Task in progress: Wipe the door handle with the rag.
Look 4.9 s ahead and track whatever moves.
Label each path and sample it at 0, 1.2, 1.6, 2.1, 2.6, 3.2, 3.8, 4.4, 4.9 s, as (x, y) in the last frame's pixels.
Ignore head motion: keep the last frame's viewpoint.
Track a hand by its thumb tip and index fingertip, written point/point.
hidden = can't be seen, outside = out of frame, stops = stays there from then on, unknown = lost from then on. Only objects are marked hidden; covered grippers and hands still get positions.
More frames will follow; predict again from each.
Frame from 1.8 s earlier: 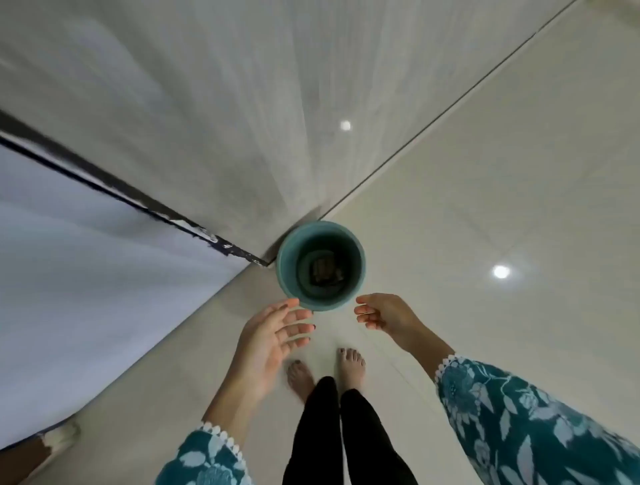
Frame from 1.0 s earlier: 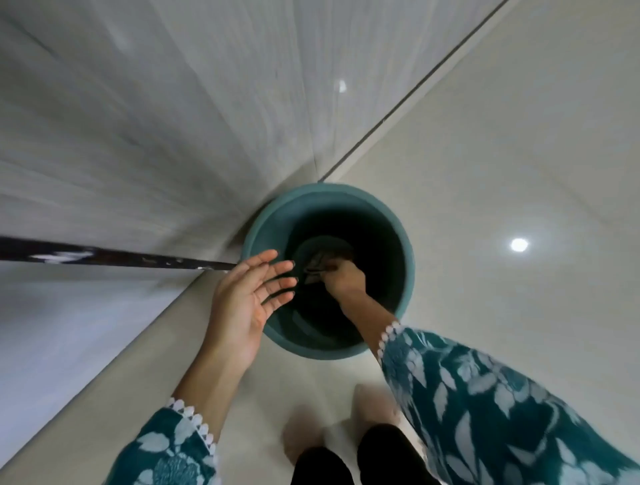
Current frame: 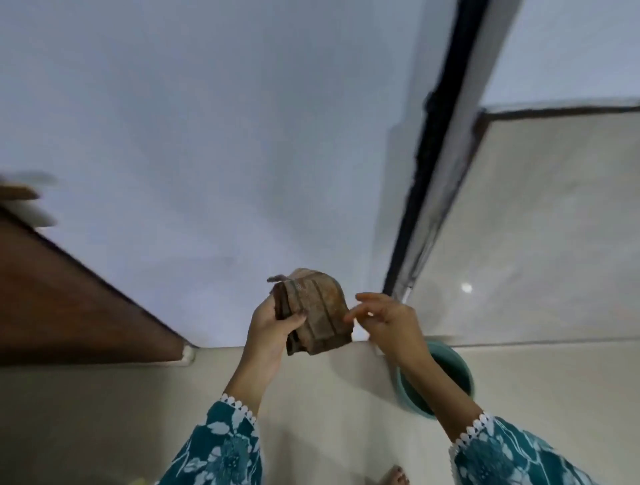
brown checked rag: (314, 313) (16, 250) outside (8, 177) (14, 177) (7, 174) (1, 173) (19, 176) (19, 174)
left hand: (307, 315)/(306, 292) outside outside outside outside outside outside outside outside
right hand: (358, 316)/(343, 314) (14, 228)/(17, 223) outside outside outside outside outside outside outside

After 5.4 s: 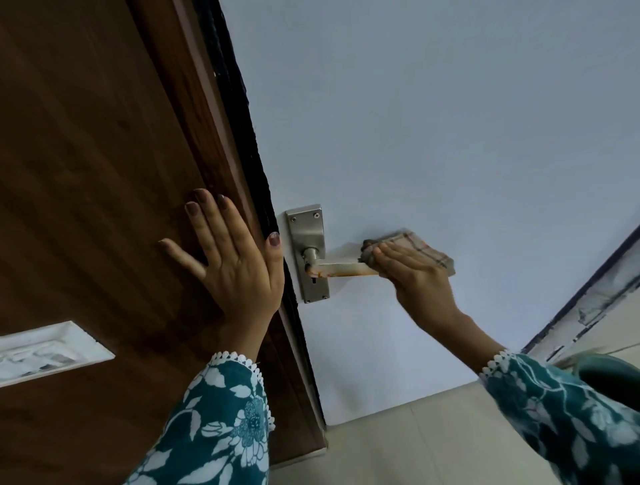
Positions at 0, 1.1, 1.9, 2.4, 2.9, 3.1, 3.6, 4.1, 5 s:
brown checked rag: (408, 251) (398, 304) (351, 298) (345, 298) (346, 300) (323, 308) (313, 308) (300, 298) (353, 297)
left hand: (264, 227)/(209, 193) (263, 231)/(212, 197) (262, 233)/(212, 199) (260, 233)/(209, 198) (267, 237)/(216, 200) stops
right hand: (390, 266)/(378, 249) (412, 285)/(408, 269) (374, 271)/(371, 266) (368, 272)/(361, 268) (367, 272)/(358, 269) (345, 278)/(333, 272) (334, 279)/(319, 274) (306, 285)/(288, 275) (374, 282)/(359, 267)

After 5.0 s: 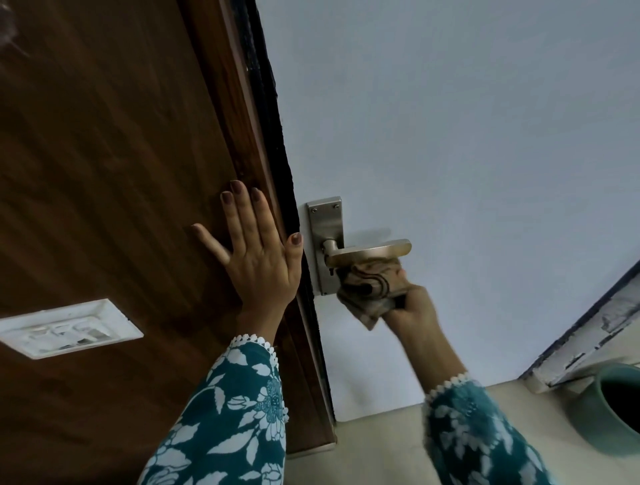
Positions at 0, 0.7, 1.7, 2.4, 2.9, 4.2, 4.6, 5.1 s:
brown checked rag: (370, 289) (369, 240) (340, 251) (335, 255) (339, 256) (384, 256) (341, 261) (406, 260)
right hand: (391, 275)/(376, 259) (321, 270)/(325, 244) (340, 260)/(344, 233) (350, 259)/(337, 235) (349, 261)/(347, 242) (390, 256)/(384, 243) (348, 257)/(348, 244) (398, 257)/(395, 248)

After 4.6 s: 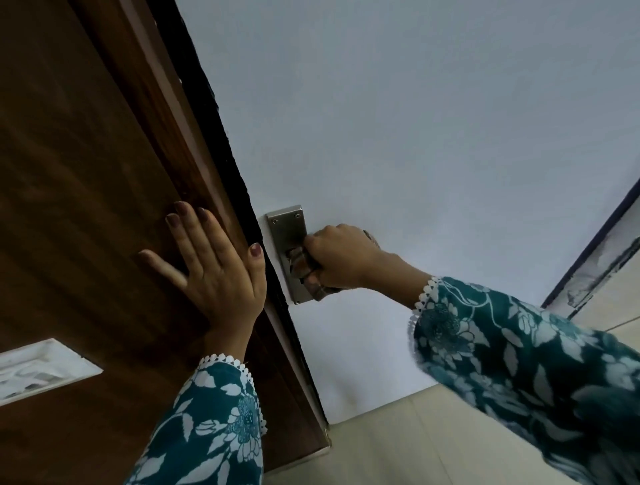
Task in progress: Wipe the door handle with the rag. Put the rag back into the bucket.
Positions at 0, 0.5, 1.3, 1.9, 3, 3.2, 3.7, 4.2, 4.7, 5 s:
brown checked rag: (310, 270) (376, 263) (321, 287) (322, 282) (391, 335) (425, 329) (452, 321) outside outside outside
left hand: (248, 240)/(194, 207) (243, 240)/(192, 207) (243, 240)/(191, 209) (247, 240)/(189, 208) (342, 316)/(326, 279) (386, 303)/(396, 297) (435, 309)/(437, 307) outside outside outside
right hand: (316, 266)/(316, 252) (368, 261)/(364, 251) (332, 269)/(333, 257) (325, 264)/(320, 252) (391, 315)/(383, 311) (418, 322)/(400, 304) (480, 303)/(458, 313) outside outside outside

